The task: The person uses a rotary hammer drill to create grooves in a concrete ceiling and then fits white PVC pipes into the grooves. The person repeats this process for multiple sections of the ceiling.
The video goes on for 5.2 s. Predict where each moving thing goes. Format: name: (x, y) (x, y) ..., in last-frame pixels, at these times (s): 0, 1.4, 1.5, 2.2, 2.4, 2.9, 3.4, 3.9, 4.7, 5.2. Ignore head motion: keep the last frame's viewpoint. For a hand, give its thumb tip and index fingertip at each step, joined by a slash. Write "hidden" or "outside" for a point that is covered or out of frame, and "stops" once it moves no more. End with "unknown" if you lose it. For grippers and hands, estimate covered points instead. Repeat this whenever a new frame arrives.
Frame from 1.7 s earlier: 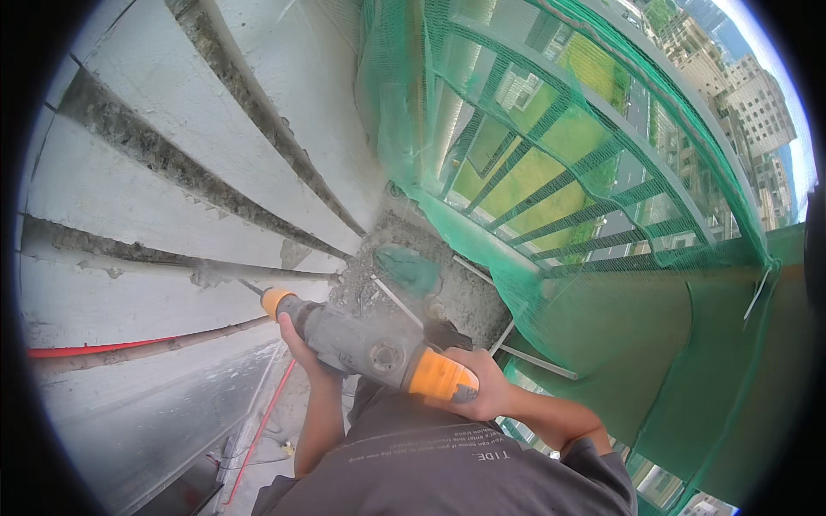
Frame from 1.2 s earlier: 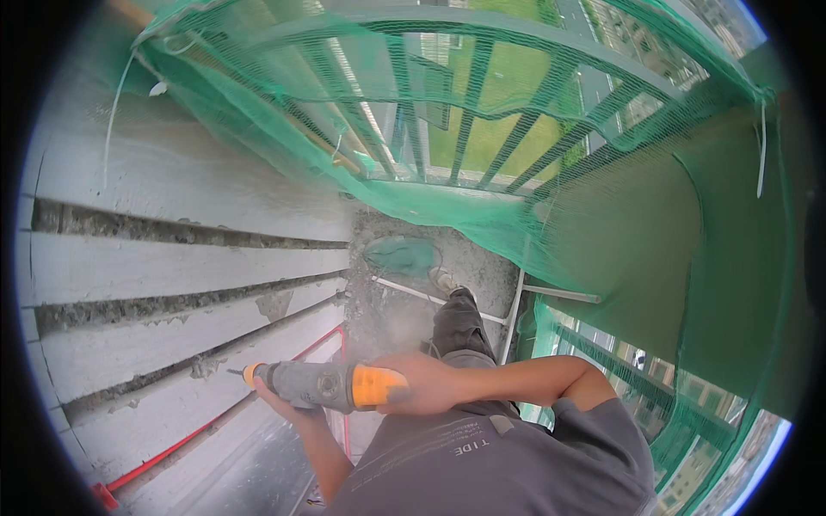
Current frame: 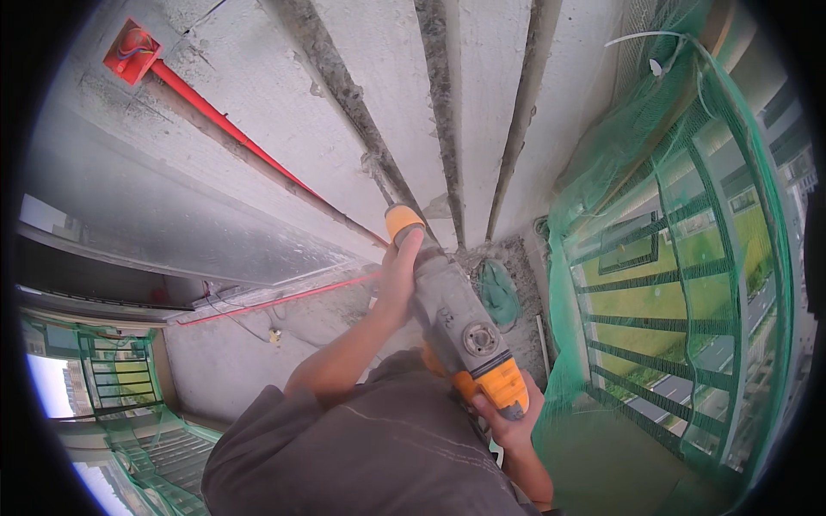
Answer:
orange and grey rotary hammer drill: (458, 316) (432, 294) (424, 299) (399, 310) (395, 304) (423, 314) (439, 246) (462, 264) (464, 268) (423, 221)
left hand: (414, 233)/(424, 232) (393, 219)/(406, 220) (390, 220)/(403, 220) (384, 226)/(397, 224) (384, 216)/(398, 218) (391, 225)/(413, 221) (382, 182)/(425, 177) (415, 220)/(439, 221) (409, 188)/(435, 189) (391, 176)/(416, 174)
right hand: (474, 400)/(491, 379) (440, 378)/(461, 358) (426, 384)/(447, 366) (387, 389)/(409, 377) (377, 380)/(399, 368) (424, 408)/(447, 393) (474, 351)/(488, 315) (501, 353)/(512, 312) (502, 390)/(532, 362) (430, 308)/(450, 265)

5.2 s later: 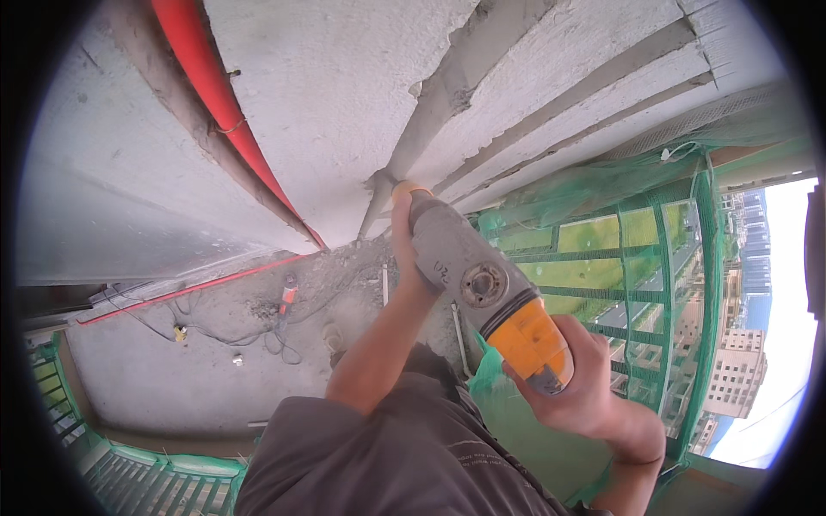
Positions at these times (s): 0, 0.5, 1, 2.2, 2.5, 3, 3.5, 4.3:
orange and grey rotary hammer drill: (471, 271) (447, 333) (483, 287) (468, 359) (478, 331) (487, 320) (435, 378) (265, 384)
left hand: (402, 195)/(430, 196) (412, 225)/(436, 238) (419, 185)/(442, 188) (426, 290)/(423, 287) (438, 250)/(431, 245) (438, 251)/(439, 253) (391, 357)/(400, 358) (274, 409)/(274, 410)
right hand: (510, 372)/(534, 334) (442, 441)/(476, 414) (514, 405)/(553, 362) (483, 424)/(493, 403) (500, 400)/(513, 382) (521, 382)/(528, 365) (482, 370)/(473, 358) (393, 377)/(399, 368)

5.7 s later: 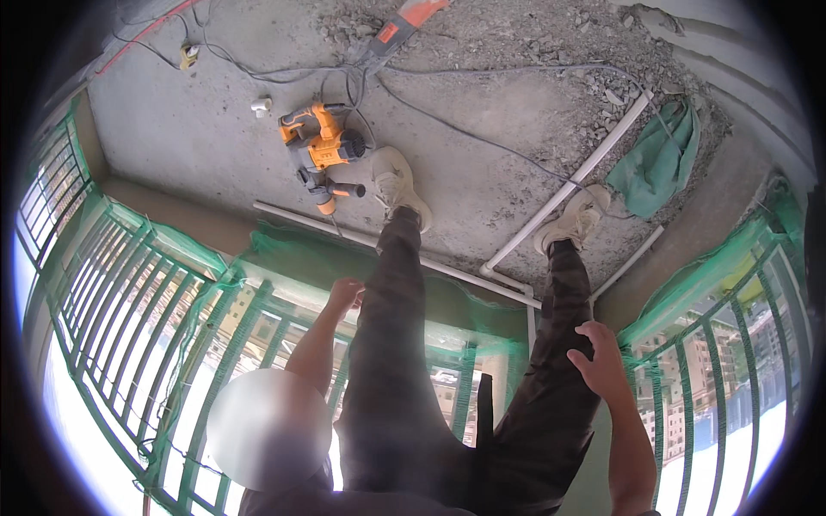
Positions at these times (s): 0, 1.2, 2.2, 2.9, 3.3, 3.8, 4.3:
white PVC pipe with elbow joints: (532, 316) (532, 316) (513, 346) (468, 394) (469, 376) (511, 398) (534, 404)
left hand: (360, 282)/(360, 285) (302, 286)/(302, 285) (84, 294)/(94, 257) outside outside outside outside
right hand: (574, 353)/(582, 331) (522, 431)/(515, 429) (517, 470)/(498, 454) outside outside outside outside

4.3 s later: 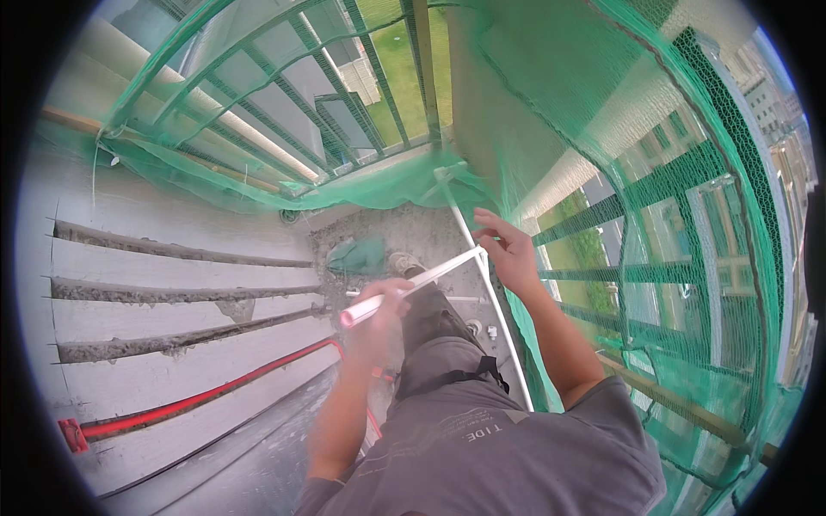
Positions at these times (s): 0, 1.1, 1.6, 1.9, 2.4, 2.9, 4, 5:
white PVC pipe with elbow joints: (426, 277) (109, 351) (60, 296) (111, 349) (188, 347) (200, 317) (177, 319) (185, 334)
right hand: (483, 243)/(475, 220) (149, 128)/(142, 113) (114, 117)/(102, 121) (175, 184)/(162, 181) (178, 355)/(163, 343) (145, 354)/(150, 342) (102, 346)/(84, 354) (102, 350)/(92, 354)

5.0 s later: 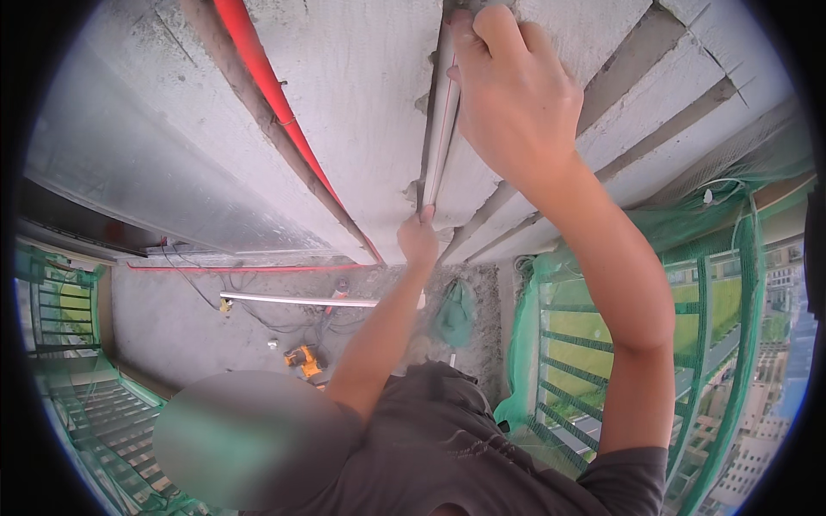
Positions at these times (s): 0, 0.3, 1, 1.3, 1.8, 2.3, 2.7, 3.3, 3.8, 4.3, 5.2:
left hand: (429, 206)/(427, 220) (429, 205)/(425, 217) (436, 202)/(435, 219) (439, 205)/(438, 212) (450, 224)/(435, 218) (461, 246)/(426, 218) (442, 223)/(432, 224) (434, 204)/(443, 213) (430, 203)/(432, 215) stops
right hand: (462, 65)/(462, 33) (477, 33)/(489, 42) (475, 56)/(477, 27) (478, 54)/(488, 22) (472, 58)/(476, 25) (474, 59)/(465, 26) (477, 63)/(468, 26) (474, 79)/(479, 39) (473, 83)/(476, 45) (469, 71)/(473, 37) (483, 59)/(481, 40)

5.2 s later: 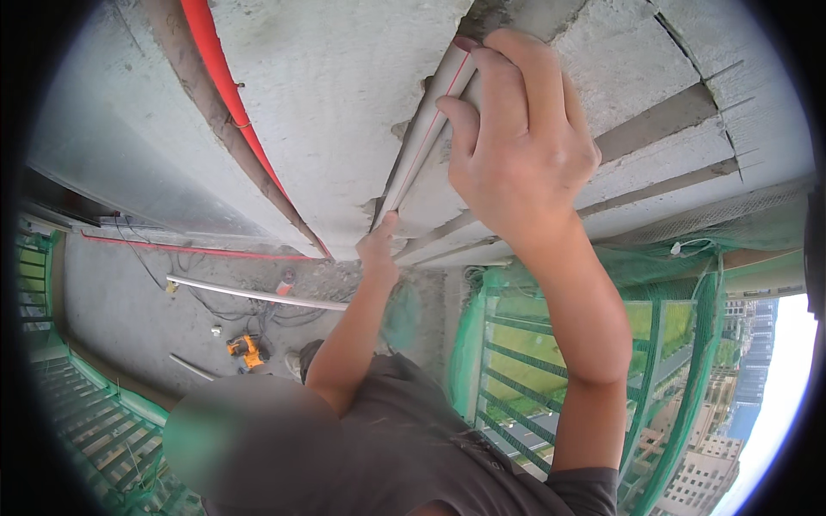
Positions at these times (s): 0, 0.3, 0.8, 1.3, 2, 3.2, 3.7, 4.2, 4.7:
white PVC pipe with elbow joints: (407, 170) (406, 170) (418, 172) (409, 187) (412, 195) (370, 325) (424, 335) (226, 353) (198, 387)
left hand: (390, 214)/(390, 223) (390, 211)/(387, 224) (401, 214)/(398, 223) (403, 214)/(398, 223) (409, 221)/(404, 223) (395, 285)/(387, 278) (433, 304)/(415, 313) (274, 328)/(272, 333) (181, 387)/(185, 387)
right hand: (482, 86)/(487, 65) (469, 92)/(484, 60) (460, 85)/(489, 55) (468, 94)/(500, 61) (490, 111)/(520, 55) (380, 386)/(390, 394) (406, 376)/(416, 356) (395, 388)/(401, 371) (388, 382)/(394, 370)

